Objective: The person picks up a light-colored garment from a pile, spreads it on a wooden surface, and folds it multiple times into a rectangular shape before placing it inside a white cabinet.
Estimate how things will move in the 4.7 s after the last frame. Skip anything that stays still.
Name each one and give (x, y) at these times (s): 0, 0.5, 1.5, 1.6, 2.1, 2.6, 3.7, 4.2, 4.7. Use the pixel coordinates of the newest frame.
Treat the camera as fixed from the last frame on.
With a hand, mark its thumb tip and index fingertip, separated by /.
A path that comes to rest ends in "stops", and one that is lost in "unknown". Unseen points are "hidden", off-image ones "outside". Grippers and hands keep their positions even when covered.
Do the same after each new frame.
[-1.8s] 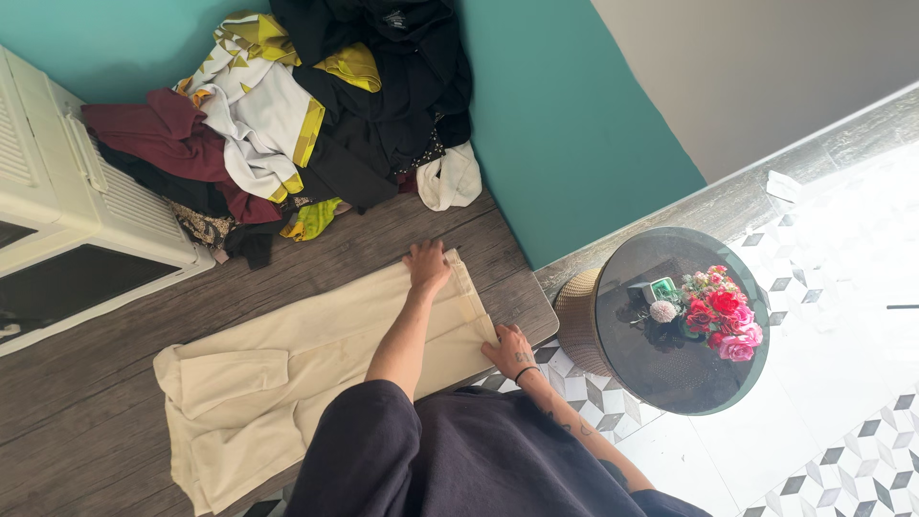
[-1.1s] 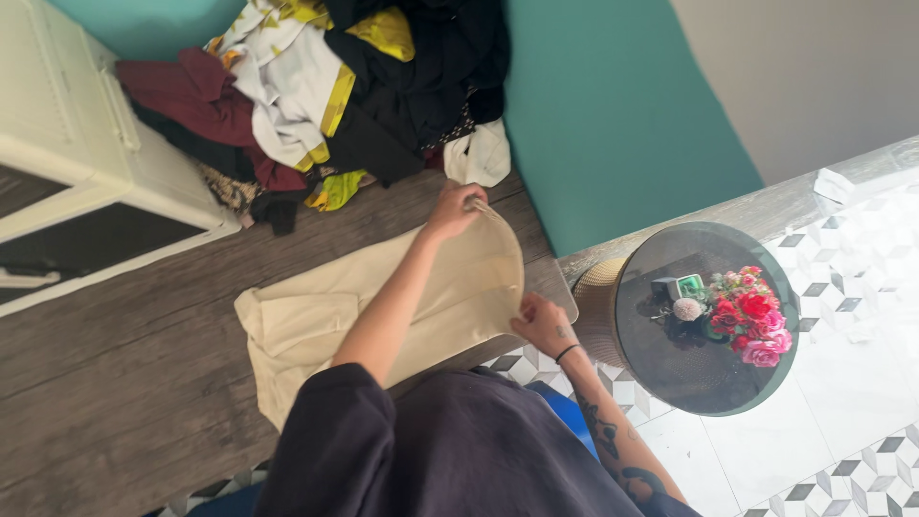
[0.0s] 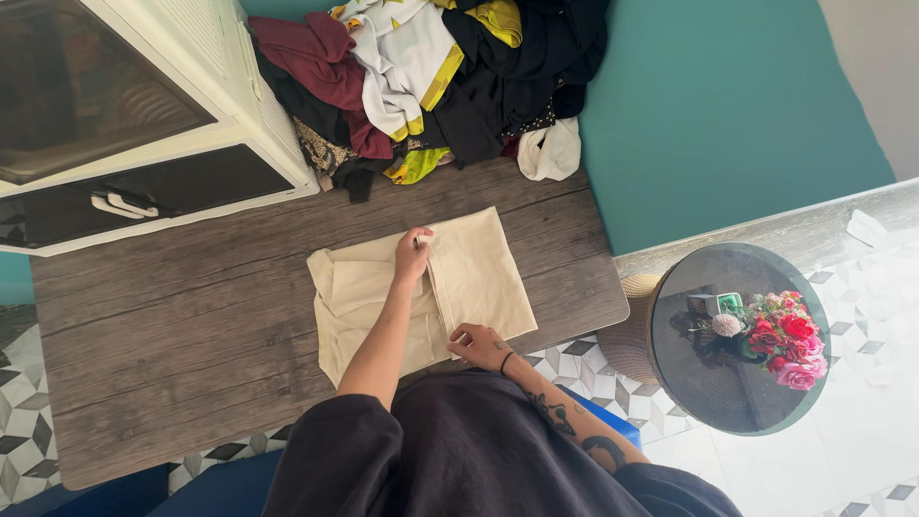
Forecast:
cream-colored shirt: (422, 296) (417, 305) (412, 307) (412, 307) (412, 307) (416, 311) (449, 283) (458, 291) (457, 288)
left hand: (425, 246)/(429, 235) (427, 267)/(423, 251) (493, 292)/(489, 262) (507, 265)/(501, 234) (484, 233)/(460, 208) (500, 326)/(480, 294) (477, 349)/(454, 313) (442, 363)/(443, 324) (442, 287)/(426, 265)
right hand: (452, 348)/(456, 344) (514, 313)/(519, 307) (496, 323)/(507, 282) (496, 328)/(506, 286) (501, 340)/(502, 298) (476, 274)/(477, 241) (492, 279)/(495, 249) (500, 313)/(517, 286) (464, 274)/(468, 258)

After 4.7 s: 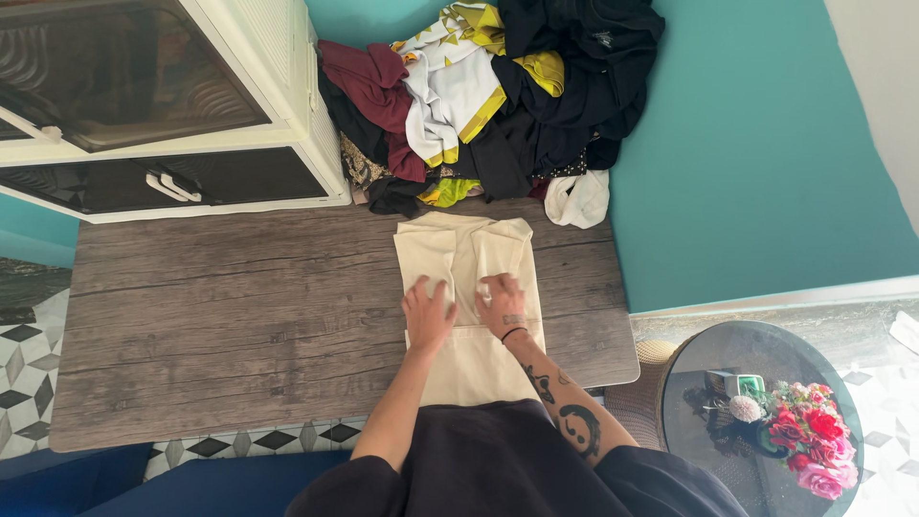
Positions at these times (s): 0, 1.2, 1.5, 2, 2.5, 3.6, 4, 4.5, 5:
left hand: (454, 305)/(442, 282) (456, 315)/(450, 309) (464, 320)/(457, 309) (451, 313)/(433, 286) (487, 292)/(474, 274) (480, 311)/(476, 283) (482, 310)/(484, 285) (500, 324)/(496, 302) (429, 397)/(398, 375)
right hand: (478, 296)/(484, 281) (450, 246)/(453, 249) (457, 244)/(462, 241) (436, 270)/(442, 237) (494, 289)/(517, 277) (488, 231)/(476, 233) (497, 233)/(481, 227) (499, 274)/(499, 252) (525, 378)/(548, 359)

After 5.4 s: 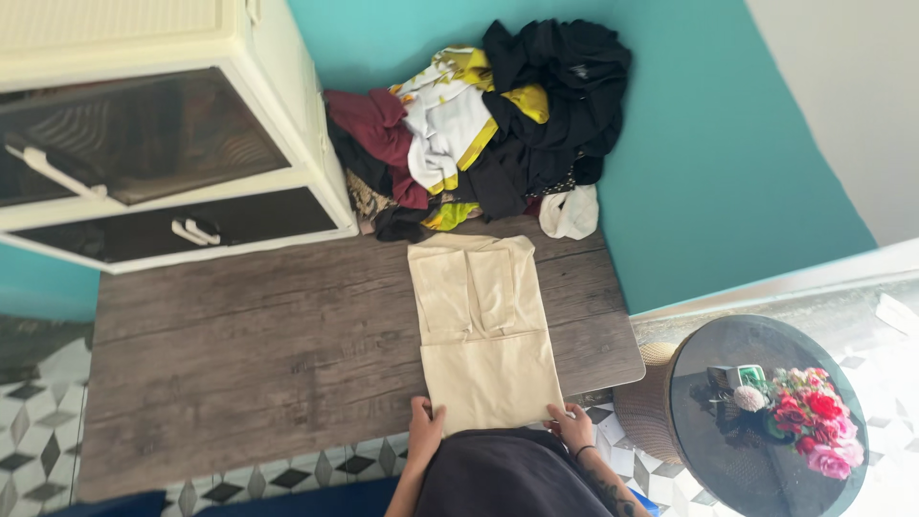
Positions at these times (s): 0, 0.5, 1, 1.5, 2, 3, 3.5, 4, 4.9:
cream-colored shirt: (484, 330) (469, 346) (472, 348) (476, 314) (473, 297) (464, 327) (459, 338) stops
left hand: (443, 402)/(432, 401) (411, 420)/(425, 416) (423, 453)/(432, 428) (413, 332)/(409, 331) (414, 262)/(416, 268) (405, 366)/(401, 365) (406, 335)/(393, 333) (400, 316)/(396, 317) (391, 307)/(391, 309)
right hand: (547, 396)/(552, 398) (548, 414)/(546, 409) (552, 416)/(545, 406) (544, 312)/(551, 315) (524, 245)/(528, 260) (524, 350)/(530, 354) (507, 313)/(524, 305) (505, 297)/(512, 301) (507, 286)/(513, 289)

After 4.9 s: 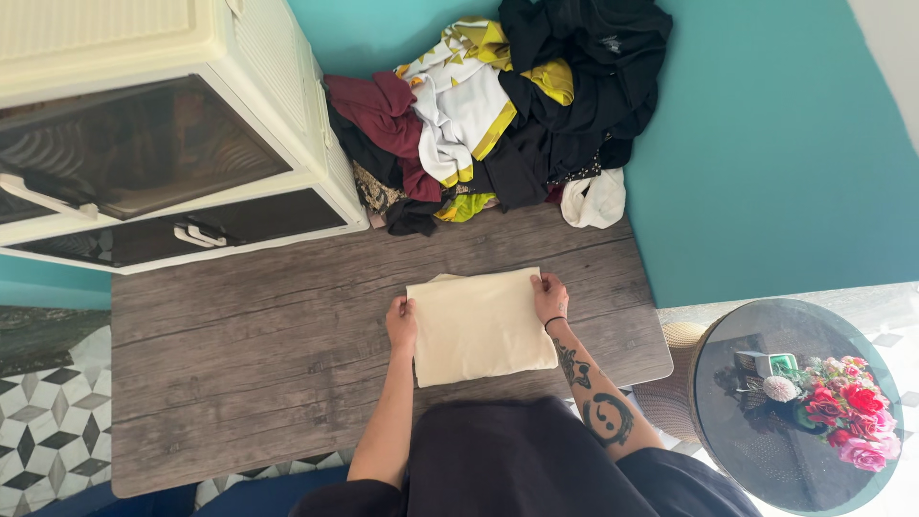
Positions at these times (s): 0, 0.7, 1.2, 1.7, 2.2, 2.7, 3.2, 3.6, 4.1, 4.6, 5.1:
left hand: (413, 297)/(413, 298) (452, 325)/(438, 300) (445, 345)/(432, 314) (481, 375)/(469, 334) (433, 345)/(414, 315) (454, 310)/(444, 282) (440, 341)/(411, 317) (434, 378)/(410, 357) (420, 375)/(415, 371) (419, 380)/(416, 380) (424, 380)/(417, 383)
right hand: (532, 275)/(538, 277) (486, 314)/(504, 280) (510, 329)/(519, 297) (472, 366)/(472, 330) (532, 311)/(550, 281) (487, 305)/(496, 274) (539, 323)/(554, 299) (537, 353)/(551, 331) (544, 350)/(557, 350) (550, 366)/(548, 369) (548, 352)/(559, 348)

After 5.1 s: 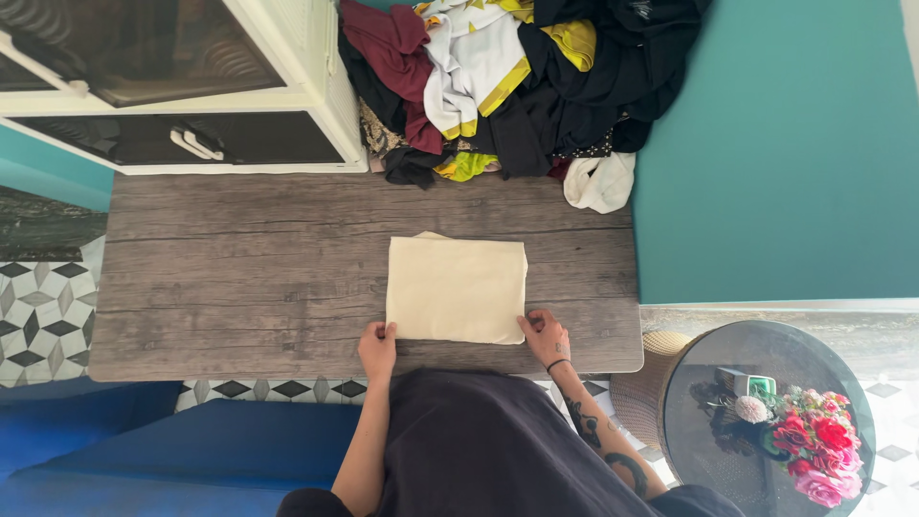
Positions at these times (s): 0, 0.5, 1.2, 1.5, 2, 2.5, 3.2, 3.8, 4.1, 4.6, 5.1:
cream-colored shirt: (457, 289) (453, 292) (432, 281) (417, 278) (420, 276) (423, 281) stops
left hand: (392, 323)/(386, 325) (395, 323)/(391, 323) (356, 285)/(350, 279) (356, 246)/(340, 234) (389, 283)/(373, 269) (397, 300)/(367, 279) (474, 333)/(466, 305) (469, 345)/(472, 315) (468, 348)/(472, 315) (468, 355)/(479, 319) (467, 363)/(480, 332)
right hand: (518, 319)/(530, 318) (511, 310)/(524, 311) (482, 346)/(489, 355) (484, 280)/(495, 269) (465, 300)/(481, 288) (460, 308)/(477, 310) (471, 251)/(482, 257) (477, 250)/(478, 248) (476, 247)/(486, 240) (457, 265)/(458, 246) (438, 234)/(448, 205)

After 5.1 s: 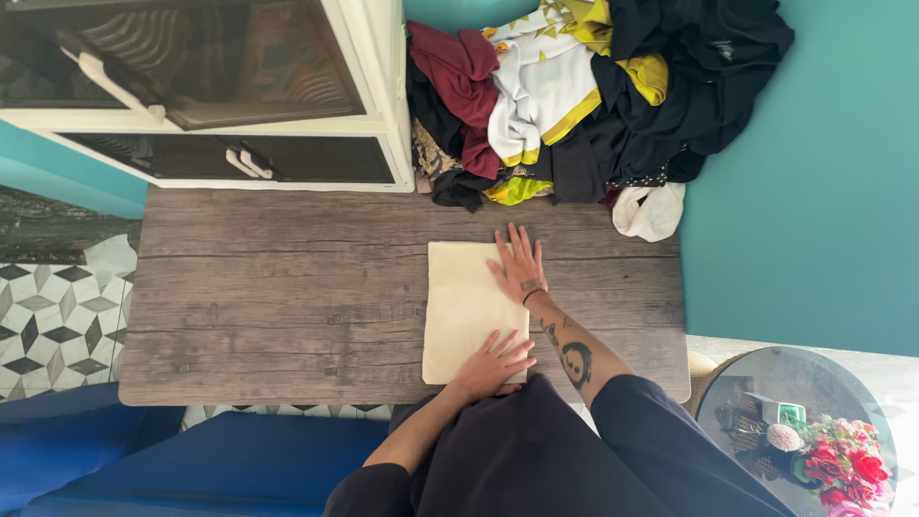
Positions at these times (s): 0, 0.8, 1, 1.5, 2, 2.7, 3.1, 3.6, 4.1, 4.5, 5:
left hand: (517, 391)/(529, 360) (451, 348)/(433, 312) (455, 318)/(447, 284) (455, 276)/(447, 243) (480, 361)/(480, 324) (452, 386)/(463, 357) (456, 384)/(458, 364) (450, 382)/(451, 373) (449, 384)/(451, 375) (437, 382)/(449, 371) (440, 300)/(425, 289)
right hand: (489, 260)/(498, 231) (503, 306)/(526, 276) (472, 321)/(494, 284) (451, 377)/(461, 334) (517, 364)/(544, 334) (538, 387)/(561, 353) (505, 387)/(509, 366) (509, 381)/(508, 374) (511, 379)/(511, 374) (528, 386)/(524, 378) (519, 302)/(536, 294)

